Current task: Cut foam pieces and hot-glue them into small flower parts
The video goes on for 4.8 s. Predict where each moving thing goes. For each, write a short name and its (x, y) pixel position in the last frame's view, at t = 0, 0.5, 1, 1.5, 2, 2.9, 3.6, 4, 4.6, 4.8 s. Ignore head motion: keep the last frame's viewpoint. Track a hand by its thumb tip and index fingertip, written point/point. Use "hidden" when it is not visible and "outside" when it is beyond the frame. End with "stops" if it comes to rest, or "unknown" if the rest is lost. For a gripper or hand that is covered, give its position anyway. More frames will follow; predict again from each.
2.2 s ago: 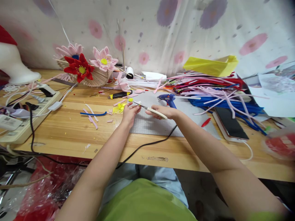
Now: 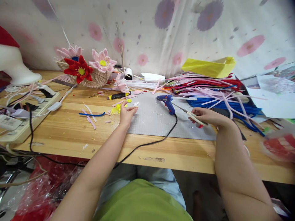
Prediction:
white-handled scissors: (190, 114) (181, 107) stops
thin white strip: (136, 107) (139, 110) (139, 109) hidden hidden (148, 108) hidden hidden hidden hidden
left hand: (138, 108)/(128, 101) (141, 111)/(134, 99) (140, 109)/(132, 100) (138, 108)/(131, 101) (136, 107)/(129, 100) (142, 109)/(143, 94) (147, 111)/(147, 99) (142, 109)/(142, 98) (140, 108)/(139, 94) (146, 113)/(146, 97)
right hand: (187, 118)/(190, 117) (182, 111)/(186, 110) (167, 115)/(168, 115) (152, 111)/(152, 112) (144, 106)/(144, 106) (158, 111)/(151, 105) (155, 110)/(151, 103) (157, 107)/(153, 100) (152, 111)/(146, 106) (153, 111)/(147, 105)

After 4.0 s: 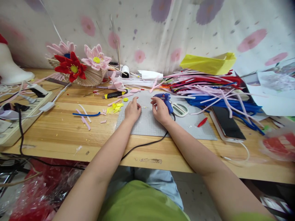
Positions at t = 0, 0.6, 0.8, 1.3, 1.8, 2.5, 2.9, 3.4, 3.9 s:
left hand: (139, 108)/(139, 97) (137, 107)/(136, 93) (143, 112)/(143, 96) (144, 114)/(142, 98) (143, 114)/(138, 96) (115, 93)/(112, 97) (117, 110)/(119, 106) (117, 107)/(119, 102) (121, 104)/(117, 99)
right hand: (154, 106)/(150, 99) (149, 111)/(143, 105) (150, 111)/(144, 104) (159, 102)/(154, 91) (152, 110)/(144, 104) (147, 106)/(150, 112) (146, 106)/(150, 112) (147, 105)/(148, 108) (132, 103)/(126, 99)

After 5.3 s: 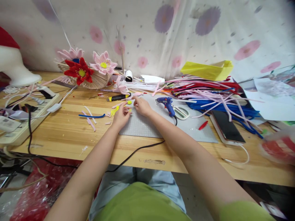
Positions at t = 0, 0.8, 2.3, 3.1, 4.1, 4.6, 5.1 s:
thin white strip: hidden hidden (149, 111) (143, 110) stops
left hand: (131, 113)/(128, 102) (133, 107)/(130, 99) (134, 100)/(130, 87) (142, 110)/(133, 101) (143, 113)/(131, 100) (134, 108)/(134, 105) (144, 113)/(143, 111)
right hand: (137, 106)/(131, 100) (138, 106)/(139, 99) (150, 111)/(152, 104) (144, 111)/(146, 105) (143, 111)/(146, 108) (144, 109)/(149, 107) (145, 110)/(150, 107)

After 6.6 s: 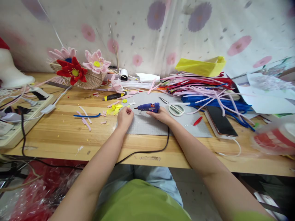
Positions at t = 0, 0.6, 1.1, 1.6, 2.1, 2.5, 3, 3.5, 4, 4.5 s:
blue hot glue gun: (150, 108) (149, 109) (150, 108) (149, 108) (161, 97) (159, 100) stops
small yellow foam piece: hidden hidden hidden hidden hidden (127, 107) (127, 107) (126, 107) (126, 106) (141, 110)
thin white strip: (133, 110) (133, 110) (133, 110) (133, 110) (131, 107) (122, 104) (120, 103) (119, 103) (119, 104) (136, 111)
left hand: (131, 112)/(131, 112) (132, 112)/(132, 112) (132, 112)/(132, 112) (132, 112)/(132, 112) (131, 107)/(130, 107) (122, 103)/(121, 103) (120, 102)/(118, 103) (118, 103)/(117, 104) (119, 103)/(117, 104) (135, 112)/(134, 112)
right hand: (146, 112)/(147, 111) (145, 114)/(144, 112) (145, 113)/(145, 112) (145, 113)/(145, 113) (155, 101)/(157, 103) (157, 105)/(162, 102) (136, 106)/(132, 104) (129, 106)/(124, 103) (131, 106)/(126, 103) (141, 114)/(141, 109)

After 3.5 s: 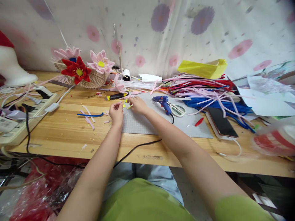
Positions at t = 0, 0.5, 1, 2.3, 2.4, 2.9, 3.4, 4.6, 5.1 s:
small yellow foam piece: (129, 107) (129, 106) (144, 110) (141, 114) stops
thin white strip: (122, 103) (122, 104) (138, 111) (139, 112) hidden hidden hidden hidden (138, 111)
left hand: (121, 103)/(120, 104) (122, 102)/(120, 103) (138, 112)/(137, 112) (138, 114)/(137, 114) (138, 114)/(137, 114) (138, 114)/(139, 112) (138, 114)/(139, 112) (137, 113)/(138, 112) (136, 110)/(138, 110)
right hand: (132, 106)/(127, 103) (133, 106)/(129, 103) (143, 113)/(143, 109) (141, 114)/(139, 109) stops

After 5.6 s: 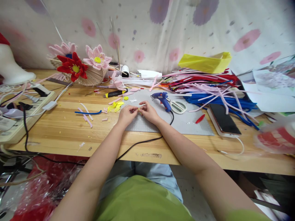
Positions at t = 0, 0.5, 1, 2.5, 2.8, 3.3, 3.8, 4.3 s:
left hand: (137, 111)/(138, 109) (137, 111)/(138, 109) (137, 110)/(138, 109) (141, 108)/(138, 110) (140, 109)/(138, 110) (139, 104)/(136, 107) stops
right hand: (138, 110)/(139, 105) (138, 110)/(139, 106) (138, 111)/(139, 105) (141, 110)/(140, 104) (140, 110)/(139, 105) (141, 106)/(144, 101) stops

